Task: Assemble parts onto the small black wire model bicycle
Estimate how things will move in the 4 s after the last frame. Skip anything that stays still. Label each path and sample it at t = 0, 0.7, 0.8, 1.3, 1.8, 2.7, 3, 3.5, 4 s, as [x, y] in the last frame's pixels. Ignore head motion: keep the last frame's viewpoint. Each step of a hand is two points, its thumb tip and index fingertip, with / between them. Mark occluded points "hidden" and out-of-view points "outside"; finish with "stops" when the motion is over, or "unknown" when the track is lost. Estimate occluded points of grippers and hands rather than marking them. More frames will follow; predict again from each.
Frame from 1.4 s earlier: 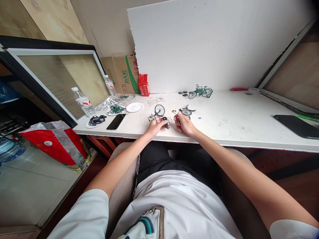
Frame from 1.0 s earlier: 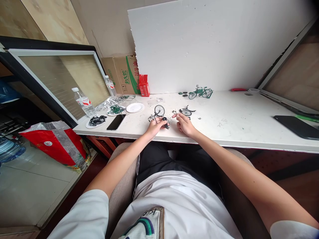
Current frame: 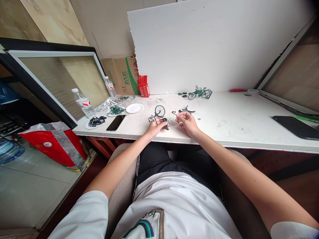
thin metal mini tool: [176, 116] [174, 118] [174, 119] [173, 121] [173, 121] [173, 121] [172, 121] [172, 121] [177, 115]
right hand: [177, 114]/[179, 116] [178, 112]/[180, 117] [176, 114]/[178, 119] [170, 122]/[171, 125] [170, 122]/[171, 126] [170, 121]/[172, 127] [171, 122]/[171, 127] [170, 121]/[172, 127] [175, 115]/[176, 119]

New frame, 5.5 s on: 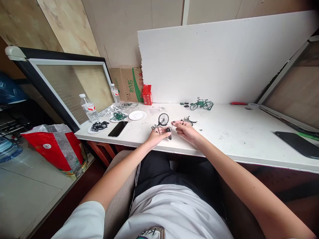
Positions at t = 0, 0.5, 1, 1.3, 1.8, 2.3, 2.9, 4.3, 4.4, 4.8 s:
thin metal mini tool: [181, 123] [179, 128] [180, 125] [180, 125] [182, 123] [176, 126] [176, 127] [176, 127] [176, 127] hidden
tiny black pedal crank: hidden hidden hidden hidden hidden hidden [177, 121] [180, 115] [172, 120] [167, 127]
right hand: [174, 124]/[174, 126] [171, 130]/[170, 131] [171, 130]/[171, 128] [171, 130]/[171, 129] [175, 126]/[173, 125] [173, 126]/[172, 126] [175, 121]/[175, 122] [180, 114]/[179, 118] [173, 120]/[172, 122] [168, 129]/[166, 129]

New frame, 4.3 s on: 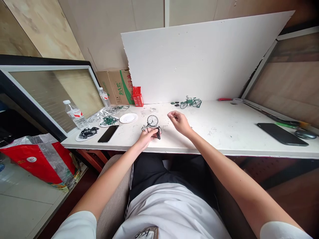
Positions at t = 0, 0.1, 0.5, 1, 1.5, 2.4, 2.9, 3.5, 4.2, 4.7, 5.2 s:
tiny black pedal crank: [168, 115] [161, 120] [158, 128] [157, 129] [157, 130] [161, 120] [159, 124] [157, 127] stops
right hand: [168, 114]/[169, 117] [162, 120]/[162, 122] [159, 129]/[157, 129] [159, 129]/[158, 130] [161, 131]/[156, 130] [163, 118]/[162, 119] [159, 122]/[159, 125] [158, 125]/[157, 126] [158, 125]/[158, 126] [158, 126]/[157, 128] [158, 128]/[156, 130]

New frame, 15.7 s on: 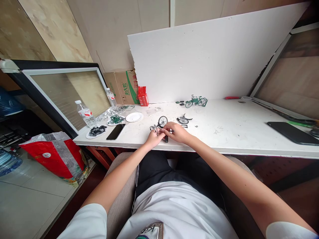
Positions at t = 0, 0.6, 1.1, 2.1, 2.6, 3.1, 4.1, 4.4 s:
right hand: [163, 130]/[164, 133] [163, 130]/[164, 133] [163, 131]/[164, 133] [164, 128]/[166, 132] [166, 124]/[166, 130] [170, 118]/[175, 129] [169, 136]/[168, 134] [169, 137]/[169, 137]

